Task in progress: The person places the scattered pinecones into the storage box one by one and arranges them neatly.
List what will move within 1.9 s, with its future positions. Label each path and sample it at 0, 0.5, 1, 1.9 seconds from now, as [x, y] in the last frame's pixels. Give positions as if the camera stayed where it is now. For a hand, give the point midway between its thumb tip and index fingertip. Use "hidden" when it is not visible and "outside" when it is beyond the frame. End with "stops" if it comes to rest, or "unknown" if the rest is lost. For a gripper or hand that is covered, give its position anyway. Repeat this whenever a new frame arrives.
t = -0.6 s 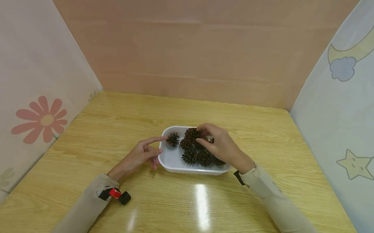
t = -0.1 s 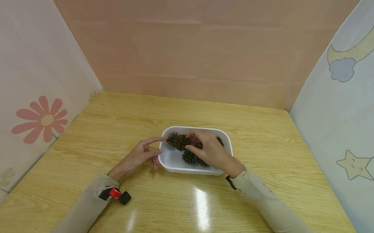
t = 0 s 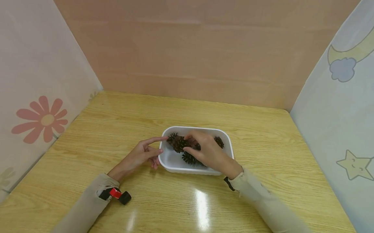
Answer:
round brown pinecone: [179, 144] [174, 150] [175, 155] [175, 155]
right hand: [185, 146] [180, 152] stops

